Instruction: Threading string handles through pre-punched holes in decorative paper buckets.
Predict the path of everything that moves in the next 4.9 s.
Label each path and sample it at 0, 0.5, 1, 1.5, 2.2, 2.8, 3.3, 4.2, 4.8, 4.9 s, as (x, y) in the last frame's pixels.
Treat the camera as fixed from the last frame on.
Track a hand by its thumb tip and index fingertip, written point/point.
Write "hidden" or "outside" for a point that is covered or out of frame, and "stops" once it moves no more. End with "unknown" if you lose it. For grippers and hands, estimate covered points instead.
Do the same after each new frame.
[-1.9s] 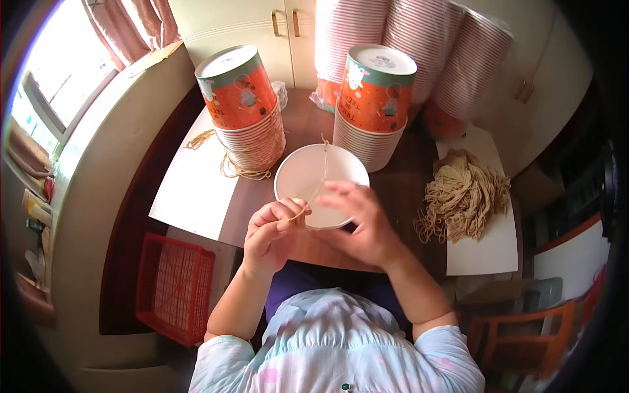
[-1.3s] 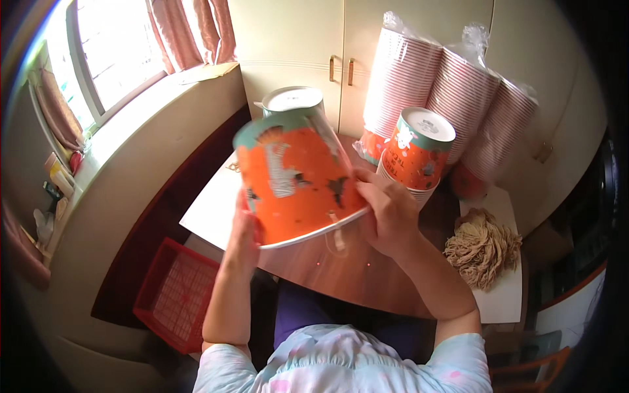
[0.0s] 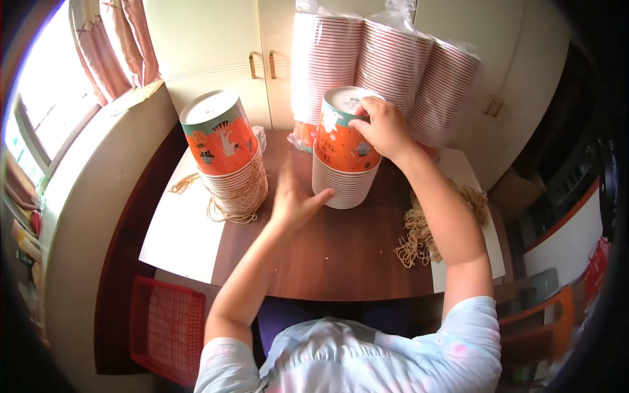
orange and green paper bucket: (349, 131) (426, 48) (344, 232) (333, 234) stops
tan string handle: hidden hidden hidden (401, 255) (421, 185) (379, 262) (355, 279) (361, 305) (370, 217) (389, 224)
left hand: (330, 192)/(289, 153) (344, 173)/(312, 146) (331, 279)/(341, 267) (324, 277)/(337, 263) (406, 204)/(404, 212) (353, 249)/(357, 247) (346, 310)/(346, 305) (354, 305)/(354, 307) (310, 209)/(304, 196) (304, 200)/(301, 188)
right hand: (353, 122)/(361, 113) (482, 25)/(485, 25) (380, 255)/(374, 250) (407, 244)/(404, 244) (449, 170)/(446, 175) (389, 247)/(387, 241) (360, 280)/(359, 276) (361, 308)/(361, 301) (374, 211)/(376, 212) (365, 189)/(365, 190)

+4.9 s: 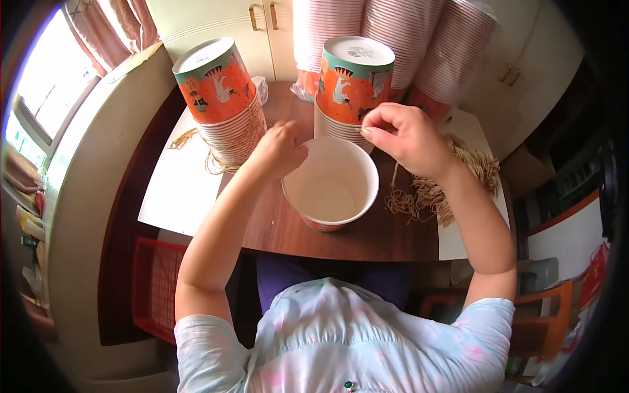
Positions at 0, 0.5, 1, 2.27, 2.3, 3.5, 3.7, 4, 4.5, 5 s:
orange and green paper bucket: (330, 183) (351, 197) (352, 198) (360, 178) (360, 177) (365, 175) (365, 175) (365, 175) (354, 173) (341, 167)
tan string handle: (395, 172) (319, 179) (315, 181) (316, 210) (318, 211) (334, 219) (336, 219) (336, 218) (326, 213) (313, 209)
left hand: (304, 146)/(301, 134) (309, 186)/(308, 179) (302, 184)/(307, 179) (300, 210)/(305, 212) (303, 209)/(309, 210) (332, 234)/(331, 217) (338, 225)/(328, 206) (340, 215)/(336, 204) (317, 221)/(320, 213) (310, 215)/(313, 217)
right hand: (368, 132)/(369, 133) (324, 178)/(326, 180) (321, 181)/(322, 184) (357, 223)/(367, 217) (356, 220)/(366, 217) (344, 231)/(344, 225) (344, 231)/(345, 226) (347, 230)/(349, 225) (339, 223)/(340, 216) (325, 217)/(325, 206)

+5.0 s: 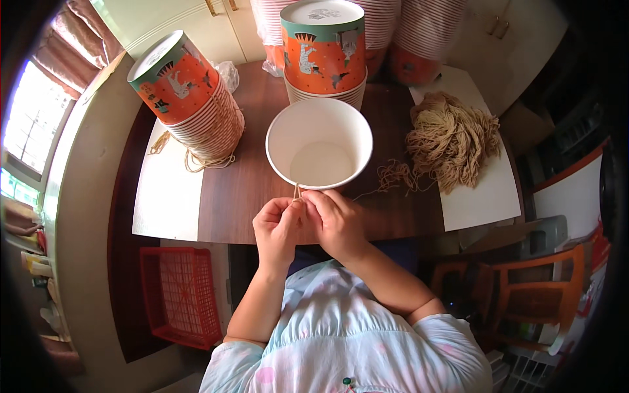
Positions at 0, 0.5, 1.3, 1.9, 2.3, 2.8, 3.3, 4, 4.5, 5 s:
orange and green paper bucket: (319, 144) (277, 147) (276, 148) (276, 149) (274, 148) (270, 151) (262, 150) (279, 159) (305, 176) (305, 176)
tan string handle: (297, 195) (285, 196) (290, 196) (288, 198) (288, 200) (291, 199) (284, 203) (292, 224) (291, 206) (298, 143)
left hand: (295, 202)/(299, 204) (288, 205)/(291, 203) (286, 211)/(284, 203) (288, 210)/(286, 206) (277, 209)/(274, 208) (282, 209)/(279, 209) (283, 220)/(286, 216) (273, 251)/(284, 259) (216, 205)/(221, 209) (273, 157)/(279, 179)
right hand: (311, 202)/(309, 191) (294, 201)/(283, 196) (304, 197)/(292, 195) (296, 194)/(289, 194) (297, 193)/(294, 194) (305, 184)/(316, 184) (306, 200)/(304, 178) (318, 194)/(315, 192) (376, 221)/(338, 148) (322, 126)/(328, 134)

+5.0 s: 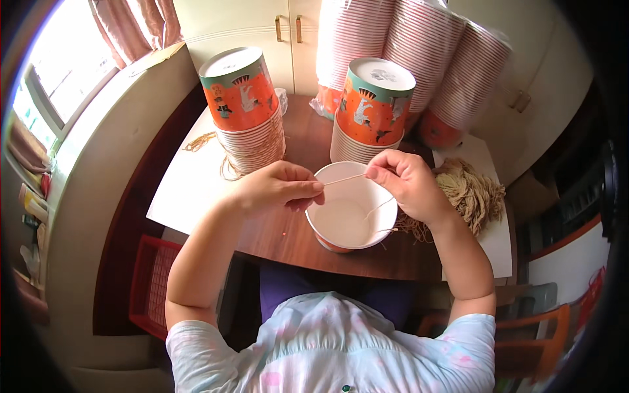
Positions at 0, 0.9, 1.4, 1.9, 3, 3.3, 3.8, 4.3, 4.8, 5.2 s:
orange and green paper bucket: (351, 206) (351, 206) (350, 207) (331, 219) (358, 220) (359, 220) (362, 219) (356, 210) (348, 193) (354, 200)
tan string handle: (345, 180) (331, 193) (339, 171) (340, 252) (322, 204) (322, 204) (317, 205) (315, 206) (336, 221) (331, 225)
left hand: (324, 186)/(321, 205) (327, 191)/(328, 204) (311, 181)/(305, 174) (310, 179)/(301, 180) (307, 205)/(315, 202) (308, 206)/(316, 201) (310, 210)/(313, 204) (280, 206)/(282, 206) (303, 212)/(310, 211) (326, 238)/(330, 233)
right hand: (367, 171)/(368, 178) (337, 194)/(332, 190) (343, 168)/(343, 164) (340, 181)/(342, 179) (333, 205)/(334, 207) (331, 206)/(331, 207) (328, 207)/(325, 207) (318, 240)/(328, 202) (358, 234)/(361, 224) (333, 234)/(335, 224)

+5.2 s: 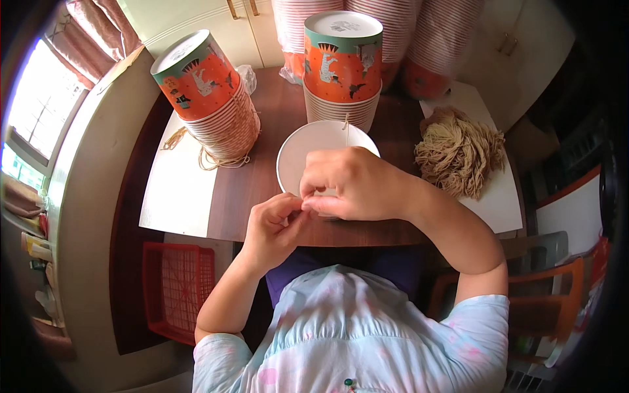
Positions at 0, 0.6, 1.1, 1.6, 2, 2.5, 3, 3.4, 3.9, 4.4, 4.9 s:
orange and green paper bucket: (327, 165) (327, 165) (326, 175) (276, 170) (267, 172) stops
tan string handle: (313, 199) (331, 200) (306, 221) (284, 204) (277, 196) (280, 190) stops
left hand: (311, 214)/(314, 208) (306, 217)/(311, 211) (298, 235)/(298, 230) (284, 225)/(283, 223) (280, 224)/(276, 223) (288, 230)/(286, 222) (288, 234)/(284, 226) stops
right hand: (314, 209)/(314, 198) (327, 226)/(324, 219) (322, 238)/(322, 231) (302, 228)/(291, 218) (297, 217)/(286, 216) (300, 217)/(292, 218) (299, 216)/(289, 218) (305, 218)/(292, 217) (302, 219)/(290, 217) (300, 226)/(295, 224) (302, 222)/(291, 221)

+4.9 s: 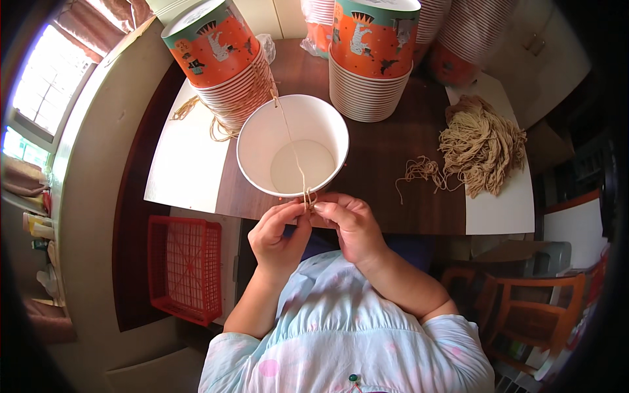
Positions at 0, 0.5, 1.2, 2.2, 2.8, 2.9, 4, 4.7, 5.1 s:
orange and green paper bucket: (293, 145) (292, 144) (296, 144) (281, 146) (296, 151) (295, 151) (141, 9) (211, 43) (213, 38)
tan string handle: (297, 161) (297, 159) (295, 169) (281, 167) (253, 160) (252, 160) hidden hidden hidden
left hand: (303, 216)/(302, 205) (304, 214)/(305, 207) (293, 213)/(295, 209) (294, 214)/(294, 212) (239, 207)/(250, 215) (241, 208)/(250, 216) (145, 70)/(88, 47) (219, 64)/(166, 53) (374, 93)/(318, 48)
right hand: (321, 201)/(309, 200) (321, 202)/(310, 202) (321, 188)/(315, 193) (323, 204)/(328, 186) (309, 203)/(312, 199) (308, 204)/(311, 197) outside (339, 21)/(347, 5) (377, 16)/(382, 6)

